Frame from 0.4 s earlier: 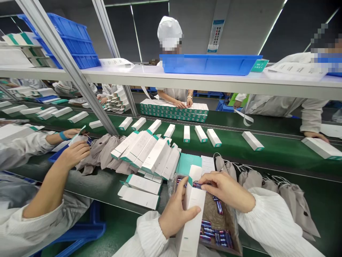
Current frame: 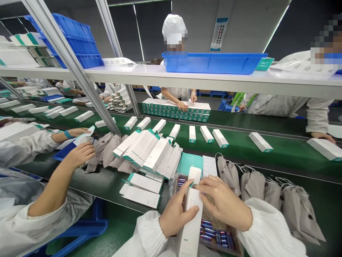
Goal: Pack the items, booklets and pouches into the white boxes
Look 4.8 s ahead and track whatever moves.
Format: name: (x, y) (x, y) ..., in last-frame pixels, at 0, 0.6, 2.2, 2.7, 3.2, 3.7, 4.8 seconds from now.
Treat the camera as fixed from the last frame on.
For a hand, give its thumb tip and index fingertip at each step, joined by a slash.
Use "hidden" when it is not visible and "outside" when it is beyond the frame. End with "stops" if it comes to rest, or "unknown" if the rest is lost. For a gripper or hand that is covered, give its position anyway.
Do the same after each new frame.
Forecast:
white and teal box: (191, 216) (199, 212) (203, 155) (197, 139) (195, 130) stops
teal user manual: (191, 163) (191, 163) (191, 163) (191, 163) (191, 163) (189, 164) (186, 191)
right hand: (202, 193)/(194, 194) (200, 183)/(191, 180) (211, 160)/(209, 160) unknown

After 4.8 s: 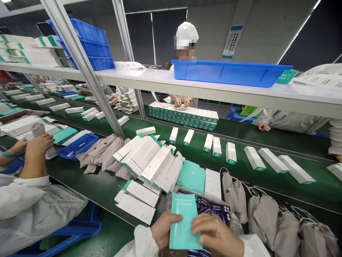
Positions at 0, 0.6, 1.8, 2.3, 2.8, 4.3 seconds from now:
teal user manual: (185, 221) (186, 233) (178, 232) (193, 221) (190, 224) (183, 245)
white printed leaflet: (213, 183) (213, 183) (213, 184) (211, 236) (200, 238) (199, 245)
grey drawstring pouch: (228, 189) (228, 189) (228, 189) (228, 189) (228, 189) (239, 186)
left hand: (184, 214)/(188, 211) (182, 238)/(186, 223) (176, 223)/(177, 218) (191, 207)/(195, 202) (200, 228)/(206, 222) (200, 237)/(203, 225)
right hand: (199, 226)/(192, 224) (215, 177)/(214, 173) (218, 173)/(216, 173) (215, 202)/(216, 207) (215, 225)/(207, 212) (235, 177)/(233, 180)

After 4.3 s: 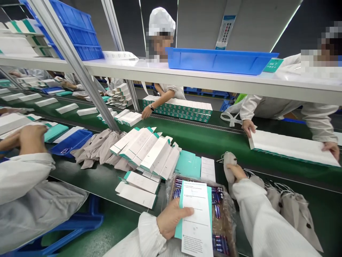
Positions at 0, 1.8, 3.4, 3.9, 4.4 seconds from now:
teal user manual: (182, 212) (207, 205) hidden (221, 170) (202, 181)
white printed leaflet: (196, 218) hidden hidden (201, 181) hidden
grey drawstring pouch: (230, 169) (200, 198) hidden (235, 171) (215, 178)
white and teal box: hidden hidden (149, 145) (183, 190) (186, 193)
left hand: (196, 211)/(199, 203) (203, 213)/(198, 186) (159, 157)/(154, 149) (183, 200)/(183, 185) (182, 202)/(184, 184)
right hand: (227, 162)/(225, 165) (200, 209)/(204, 196) unknown

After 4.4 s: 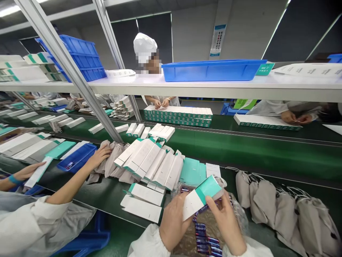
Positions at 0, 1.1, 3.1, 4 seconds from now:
grey drawstring pouch: (220, 186) (200, 196) hidden hidden
white and teal box: (192, 204) (194, 215) (198, 237) (196, 232)
left hand: (189, 214)/(190, 194) (199, 218)/(194, 198) (203, 220)/(196, 192) unknown
right hand: (212, 193)/(216, 181) (208, 190)/(202, 187) (199, 206)/(200, 208) (200, 204)/(194, 196)

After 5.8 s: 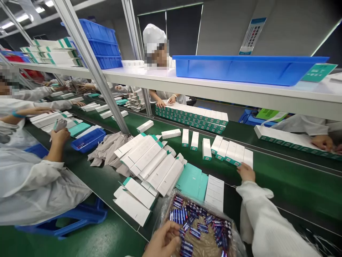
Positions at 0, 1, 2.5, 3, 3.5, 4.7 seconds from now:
white and teal box: (247, 160) (331, 218) stops
teal user manual: (192, 181) (177, 215) (180, 229) (175, 228) (194, 225) (177, 217)
white printed leaflet: (215, 192) (215, 192) (233, 219) (190, 233) (181, 224) (179, 237)
grey drawstring pouch: (240, 238) (240, 238) hidden (250, 222) hidden outside
left hand: (181, 238)/(181, 232) (169, 202)/(181, 208) (179, 216)/(183, 216) (190, 225)/(191, 222) (181, 220)/(185, 212) (183, 236)/(196, 213)
right hand: (234, 161)/(234, 160) (187, 223)/(186, 224) (229, 189)/(229, 193) (239, 201)/(239, 199) unknown

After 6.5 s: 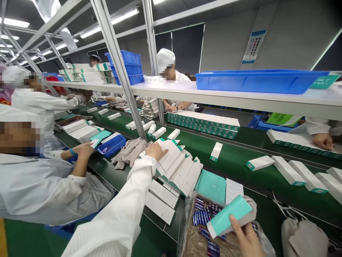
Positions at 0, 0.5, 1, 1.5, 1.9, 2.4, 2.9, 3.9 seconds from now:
teal user manual: (231, 216) (243, 201) (236, 198) (220, 218) hidden hidden hidden hidden
white printed leaflet: (212, 230) (221, 213) hidden hidden hidden hidden hidden hidden
grey drawstring pouch: (247, 213) (265, 201) (254, 197) (228, 221) (207, 198) (214, 207) hidden hidden
white and teal box: (158, 152) (192, 196) (209, 214) (210, 225) (203, 230) (209, 244) (214, 247) (214, 247)
small blue batteries: hidden hidden hidden hidden hidden (232, 211) (220, 214) hidden
left hand: (171, 150)/(163, 145) (201, 202)/(197, 183) (206, 219)/(207, 202) (209, 243)/(214, 214) (209, 222)/(207, 207) (217, 228)/(211, 204) (220, 239)/(215, 205) (224, 238)/(216, 210)
right hand: (233, 213)/(239, 207) (249, 201)/(244, 190) (232, 200)/(237, 191) (231, 219)/(223, 213) (230, 219)/(224, 215) (233, 212)/(226, 204) (223, 218)/(219, 225) (220, 219)/(215, 207)

